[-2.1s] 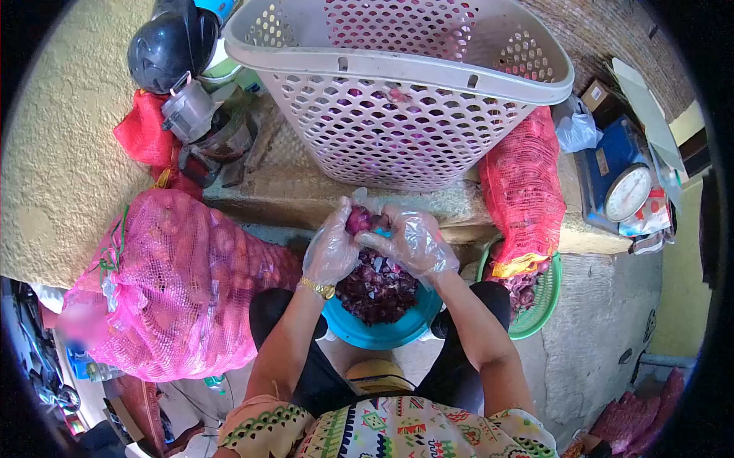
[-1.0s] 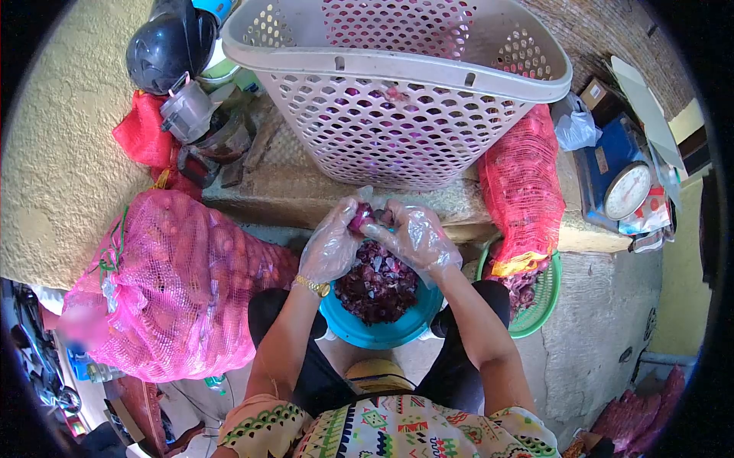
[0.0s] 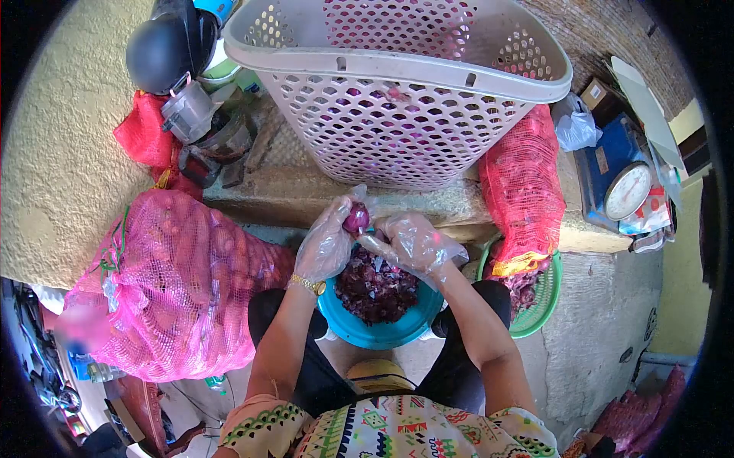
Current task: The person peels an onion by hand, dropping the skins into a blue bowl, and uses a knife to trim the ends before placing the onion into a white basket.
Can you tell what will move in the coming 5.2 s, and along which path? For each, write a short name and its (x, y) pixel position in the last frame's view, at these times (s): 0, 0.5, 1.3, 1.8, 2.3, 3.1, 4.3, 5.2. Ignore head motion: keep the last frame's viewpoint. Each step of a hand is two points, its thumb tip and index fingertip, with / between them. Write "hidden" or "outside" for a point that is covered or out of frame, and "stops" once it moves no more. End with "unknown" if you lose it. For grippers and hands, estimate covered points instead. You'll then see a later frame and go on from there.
small knife with pink handle: (376, 231) (380, 219) (368, 245) (368, 239) (383, 222) (380, 226) (391, 214) (382, 230)
left hand: (344, 198)/(360, 193) (339, 197)/(362, 195) (340, 199)/(359, 196) (329, 196)/(351, 192) (345, 197)/(359, 205) (342, 198)/(363, 195) (337, 191)/(364, 194) (348, 195)/(368, 216)
right hand: (363, 239)/(385, 239) (359, 248)/(387, 225) (354, 268)/(381, 256) (357, 284)/(382, 261) (356, 239)/(382, 221) (359, 234)/(375, 228) (373, 231)/(394, 221) (367, 247)/(385, 228)

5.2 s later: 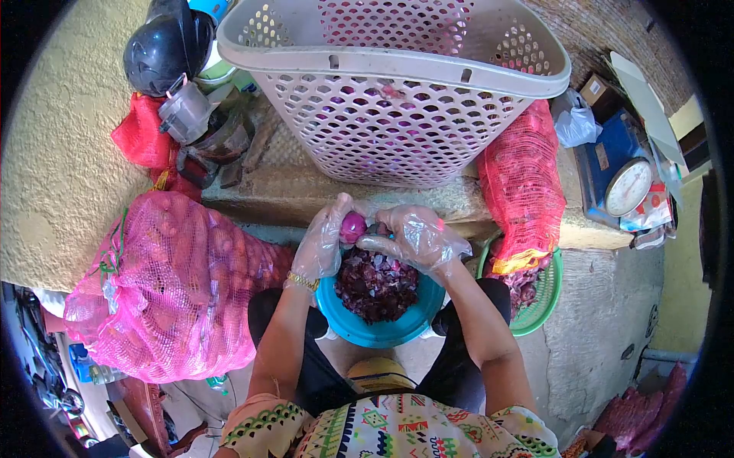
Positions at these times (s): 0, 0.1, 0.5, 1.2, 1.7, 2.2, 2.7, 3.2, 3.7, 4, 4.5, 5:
left hand: (344, 194)/(364, 215) (344, 195)/(364, 215) (351, 199)/(361, 217) (345, 196)/(361, 213) (347, 196)/(361, 214) (336, 193)/(360, 214) (354, 204)/(374, 202) (355, 203)/(372, 209) (351, 203)/(372, 211) (352, 203)/(369, 211) (352, 201)/(371, 209) (347, 198)/(373, 205)
right hand: (364, 246)/(382, 227) (365, 245)/(382, 227) (363, 245)/(384, 232) (358, 249)/(381, 228) (360, 250)/(381, 236) (361, 245)/(376, 222) (363, 240)/(379, 218) (360, 243)/(374, 213) (359, 246)/(376, 217) (360, 243)/(379, 217) (361, 242)/(369, 206) (359, 242)/(377, 211)

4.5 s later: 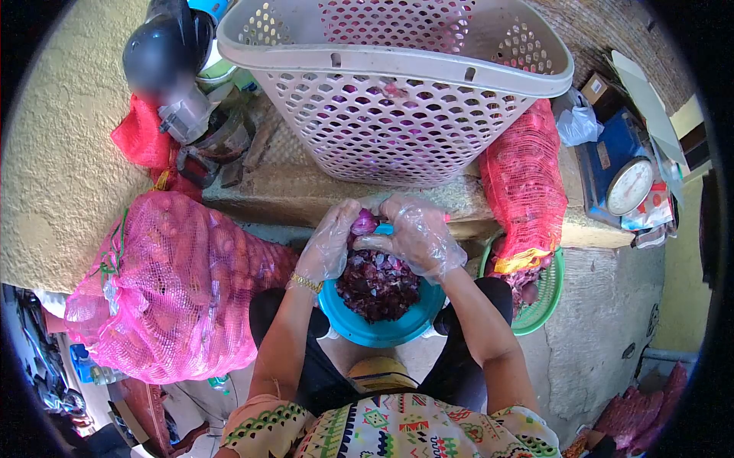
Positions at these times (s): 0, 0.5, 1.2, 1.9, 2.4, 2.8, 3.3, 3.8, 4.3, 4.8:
right hand: (363, 242)/(371, 206) (361, 242)/(379, 210) (364, 245)/(375, 207) (367, 245)/(391, 229) (366, 240)/(389, 225) (368, 233)/(385, 227) (363, 246)/(386, 223) (369, 231)/(385, 225) (366, 235)/(389, 229) (364, 243)/(389, 230)

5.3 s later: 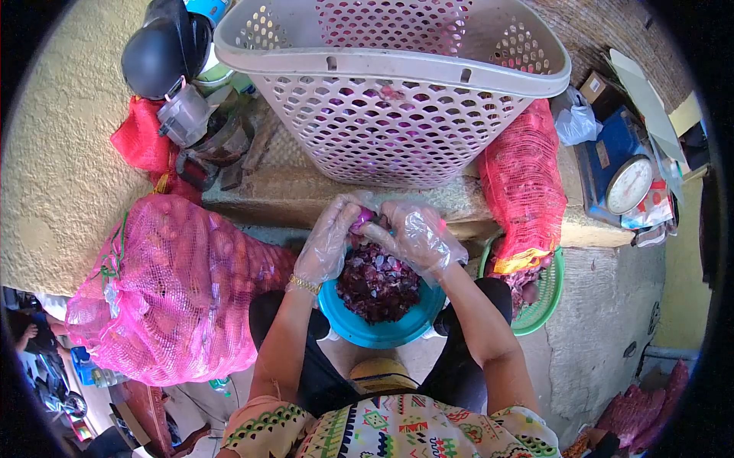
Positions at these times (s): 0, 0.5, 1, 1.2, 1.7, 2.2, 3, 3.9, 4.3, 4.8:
red onion: (362, 219) (352, 213) (353, 213) (363, 215) (361, 212) (349, 208) (351, 217) stops
small knife with pink handle: (383, 221) (367, 238) (378, 222) (382, 216) (377, 221) (363, 245) (374, 220) stops
left hand: (352, 204)/(365, 211) (339, 196)/(354, 191) (339, 195)/(356, 189) (347, 202)/(365, 196) (350, 203)/(366, 194) (334, 196)/(348, 187) (332, 197)/(353, 190) (333, 197)/(364, 193) stops
right hand: (362, 233)/(389, 228) (359, 258)/(386, 247) (358, 241)/(387, 226) (358, 238)/(389, 220) (359, 229)/(379, 224) (356, 273)/(384, 259) (353, 242)/(381, 227) (360, 232)/(368, 206) (360, 232)/(369, 207) (358, 231)/(373, 215)

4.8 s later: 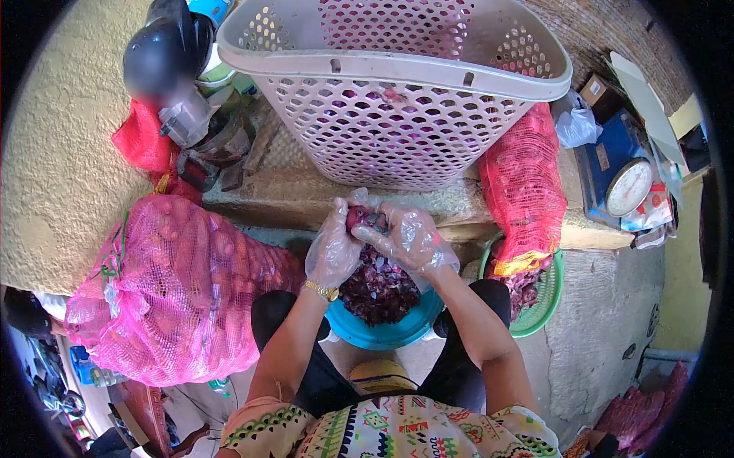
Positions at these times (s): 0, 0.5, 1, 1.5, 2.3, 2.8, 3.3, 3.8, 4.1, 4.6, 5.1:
small knife with pink handle: (377, 220) (378, 220) (376, 220) (376, 225) (376, 223) (381, 216) (383, 214) (381, 218) (394, 203) (369, 215) (368, 213)
left hand: (335, 200)/(363, 194) (335, 199)/(362, 194) (334, 199)/(362, 196) (334, 199)/(360, 196) (332, 199)/(361, 192) (335, 199)/(359, 189) (341, 200)/(363, 189) (340, 203)/(356, 191) (336, 201)/(349, 189) stops
right hand: (360, 232)/(375, 217) (357, 235)/(376, 218) (356, 233)/(380, 225) (360, 231)/(376, 232) (357, 232)/(377, 228) (356, 231)/(380, 223) (360, 227)/(377, 215) (363, 227)/(382, 221) (384, 203)/(391, 211) (367, 225)/(360, 194) (367, 225)/(360, 197)

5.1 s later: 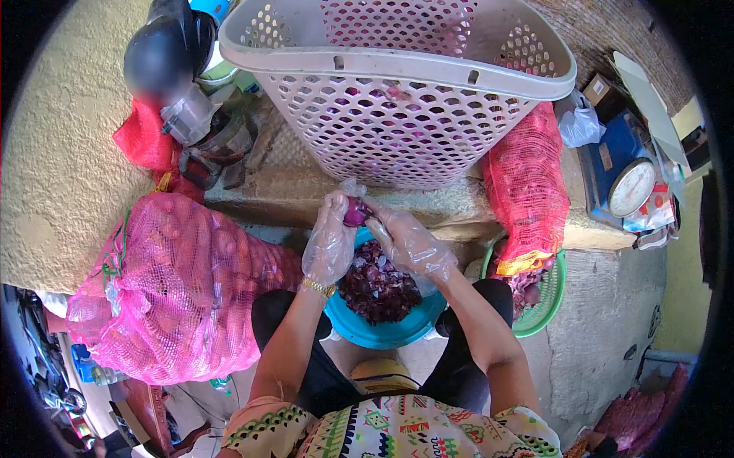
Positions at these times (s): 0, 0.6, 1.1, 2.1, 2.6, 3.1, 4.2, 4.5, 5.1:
red onion: (354, 212) (353, 211) (351, 210) (348, 208) (351, 211) (348, 210) (334, 209) (342, 209) (355, 213)
small knife with pink handle: (370, 212) (370, 212) (369, 210) (368, 209) (369, 211) (375, 212) (369, 245) (376, 221) (374, 224)
left hand: (336, 197)/(351, 188) (333, 195)/(348, 185) (334, 196)/(350, 185) (323, 194)/(344, 180) (328, 196)/(348, 183) (321, 193)/(350, 184) (309, 193)/(340, 181) (320, 191)/(349, 185) (330, 197)/(363, 192)
right hand: (370, 223)/(363, 195) (369, 221)/(361, 194) (368, 222)/(362, 193) (372, 220)/(367, 197) (370, 219)/(365, 194) (366, 226)/(373, 213) (361, 277)/(387, 261) (358, 250)/(377, 227) (359, 233)/(376, 222)

